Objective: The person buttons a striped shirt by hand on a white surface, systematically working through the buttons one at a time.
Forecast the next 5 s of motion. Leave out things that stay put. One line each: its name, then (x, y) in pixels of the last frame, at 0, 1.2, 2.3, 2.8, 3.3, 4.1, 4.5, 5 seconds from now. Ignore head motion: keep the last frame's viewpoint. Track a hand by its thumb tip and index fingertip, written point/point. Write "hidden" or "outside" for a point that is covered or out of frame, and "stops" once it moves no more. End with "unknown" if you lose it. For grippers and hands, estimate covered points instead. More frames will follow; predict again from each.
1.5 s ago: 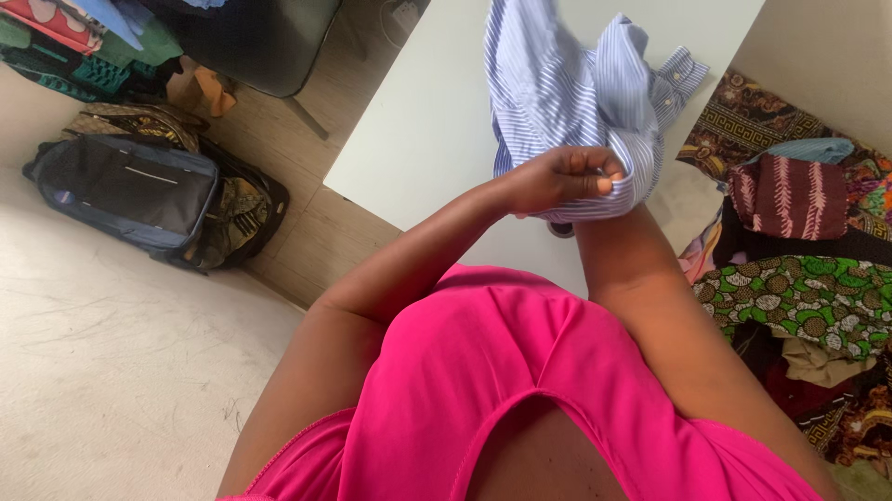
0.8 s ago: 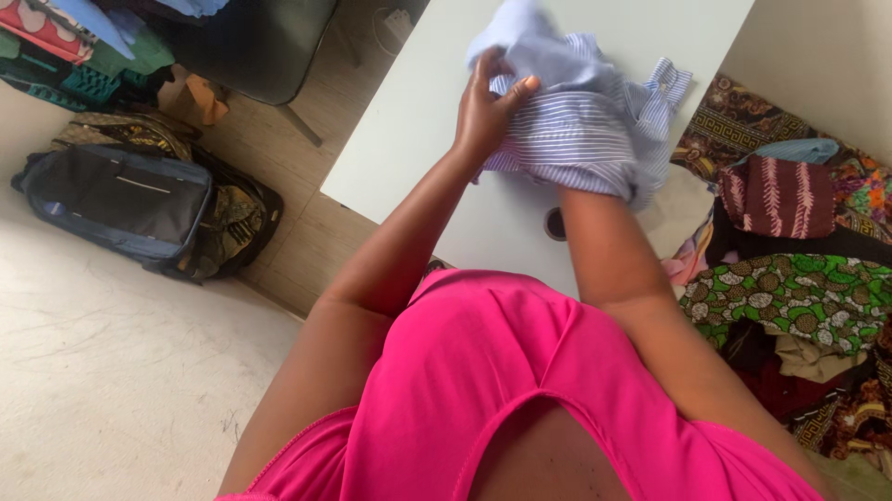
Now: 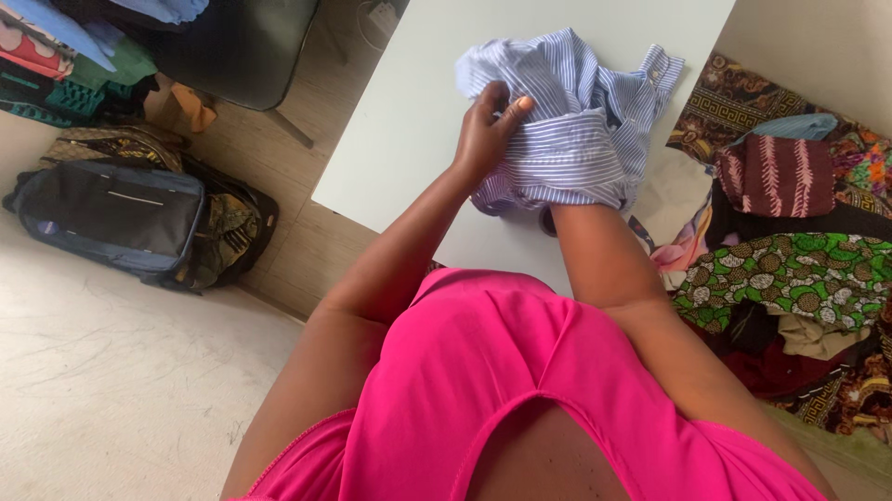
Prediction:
blue and white striped shirt: (564, 122) (569, 126) (579, 137) (530, 124) (532, 122) (525, 119) stops
left hand: (528, 104)/(515, 102) (499, 97)/(499, 109) (382, 100)/(355, 97) (554, 158)/(549, 98) (516, 151)/(528, 140) (495, 137)/(511, 139) (489, 136)/(496, 141) (485, 145)/(485, 153)
right hand: (541, 81)/(540, 69) (549, 101)/(552, 85) (854, 157)/(863, 135) (583, 129)/(599, 90) (614, 107)/(615, 98) (612, 100)/(618, 82) (541, 128)/(549, 114) (571, 106)/(584, 85)

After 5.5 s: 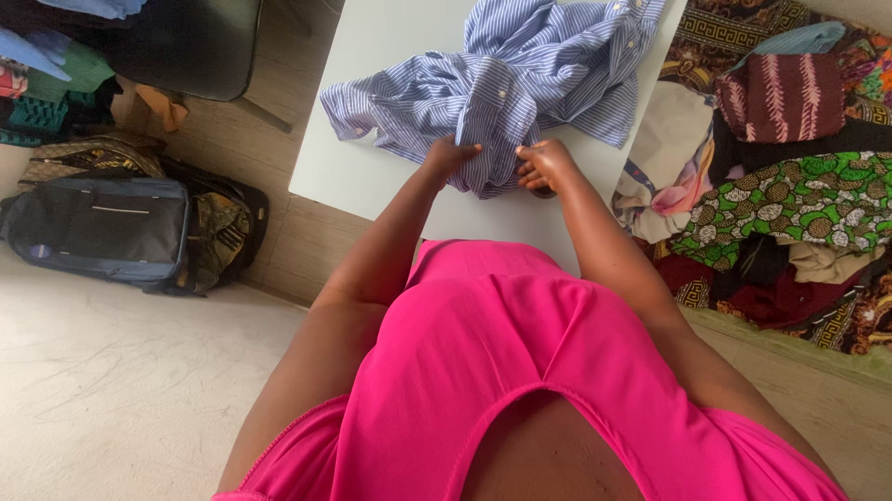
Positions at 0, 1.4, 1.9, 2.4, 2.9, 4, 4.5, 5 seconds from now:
left hand: (479, 146)/(472, 145) (486, 112)/(483, 109) (491, 113)/(486, 104) (492, 110)/(488, 101) (488, 109)/(484, 102) (490, 110)/(481, 103) (490, 110)/(480, 98) (483, 108)/(477, 95)
right hand: (518, 147)/(522, 158) (500, 123)/(505, 127) (510, 106)/(515, 116) (508, 107)/(511, 116) (504, 110)/(506, 116) (499, 116)/(501, 116) (497, 114)/(498, 114) (490, 117)/(493, 111)

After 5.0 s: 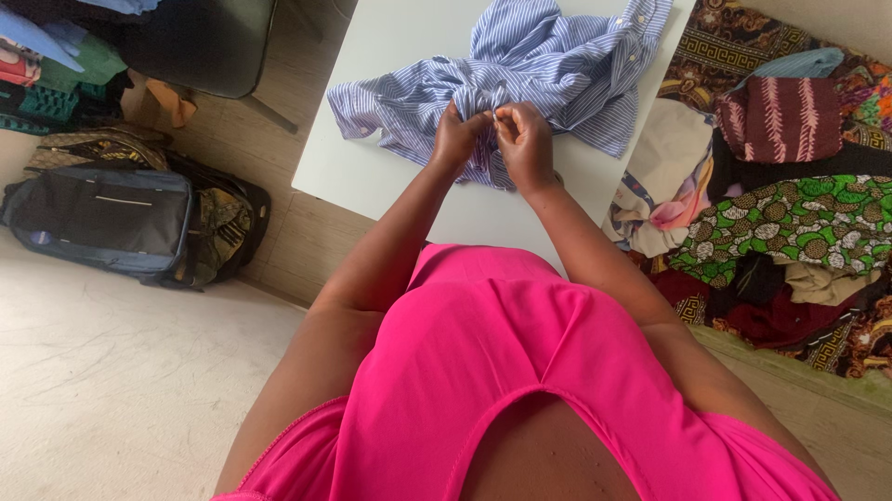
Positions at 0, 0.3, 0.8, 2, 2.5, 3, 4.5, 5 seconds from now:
right hand: (496, 122)/(499, 116) (499, 122)/(500, 116) (497, 124)/(499, 116) (491, 143)/(500, 141) (525, 101)/(531, 85) (520, 105)/(521, 107) (510, 113)/(513, 116) (510, 113)/(516, 118)

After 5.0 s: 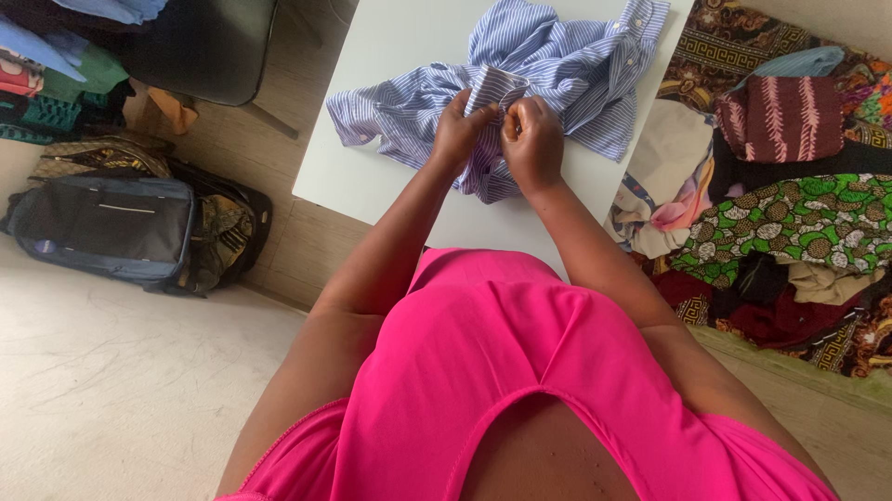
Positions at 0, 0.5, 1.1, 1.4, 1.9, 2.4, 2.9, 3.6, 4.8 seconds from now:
left hand: (495, 108)/(484, 93) (494, 108)/(484, 94) (494, 106)/(480, 93) (492, 109)/(479, 95) (493, 106)/(484, 94) (492, 103)/(482, 96) (501, 111)/(487, 93) (494, 107)/(486, 94) (491, 115)/(495, 112)

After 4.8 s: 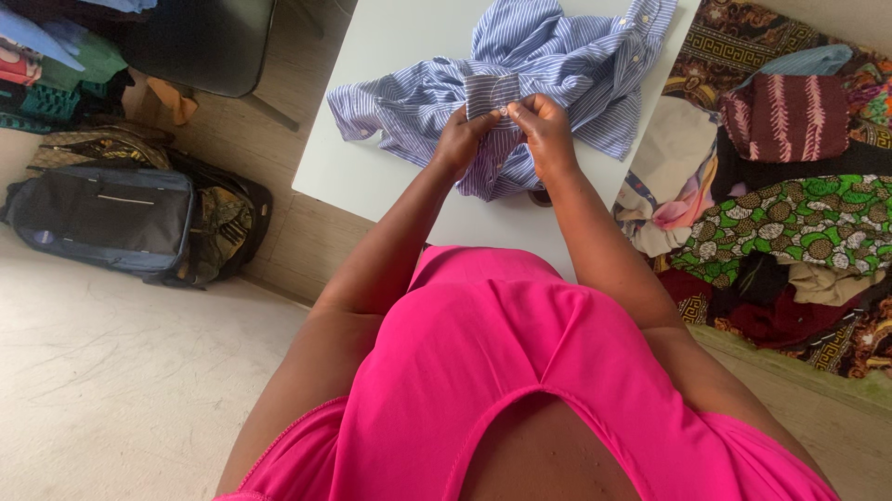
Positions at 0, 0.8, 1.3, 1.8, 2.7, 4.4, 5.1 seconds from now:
blue and white striped shirt: (509, 89) (505, 107) (501, 107) (494, 102) (516, 114) (704, 21) (531, 64)
left hand: (494, 113)/(499, 110) (434, 179)/(415, 182) (441, 148)/(434, 149) (418, 150)/(420, 150) (378, 131)/(374, 124) outside (406, 104)/(406, 98)
right hand: (513, 104)/(515, 109) (513, 123)/(519, 112) (453, 195)/(451, 188) (488, 94)/(496, 85) (589, 138)/(601, 126) (750, 26)/(769, 7) (605, 143)/(604, 146)

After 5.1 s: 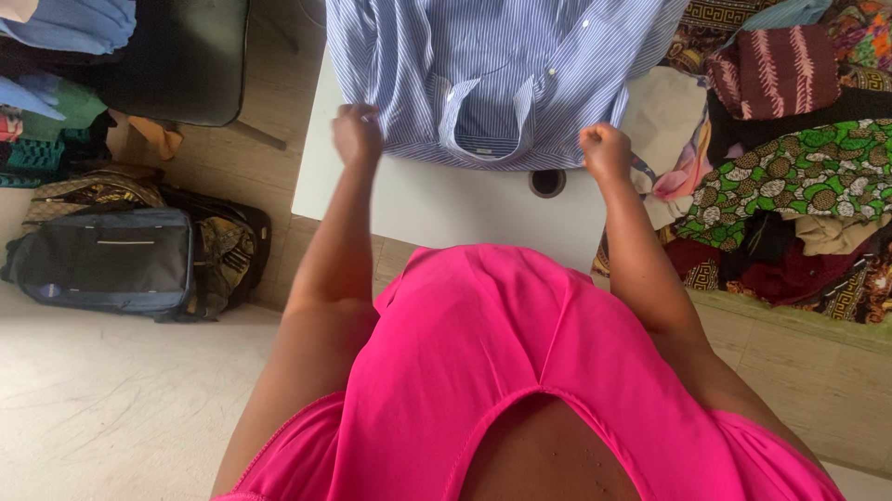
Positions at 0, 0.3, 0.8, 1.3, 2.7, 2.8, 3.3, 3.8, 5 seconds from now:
blue and white striped shirt: (495, 67) (490, 68) (486, 61) (484, 65) (480, 81) stops
left hand: (377, 121)/(376, 115) (472, 124)/(430, 112) (426, 120)/(431, 119) (434, 123)/(436, 134) (460, 144)/(467, 136) (460, 149)/(467, 139) (465, 155)/(467, 128) (464, 140)/(463, 134) (478, 138)/(472, 131)
right hand: (579, 136)/(579, 139) (504, 121)/(526, 133) (529, 131)/(537, 127) (526, 129)/(523, 134) (493, 150)/(486, 145) (492, 153)/(484, 147) (490, 154)/(486, 156) (486, 136)/(486, 136) (479, 135)/(484, 133)

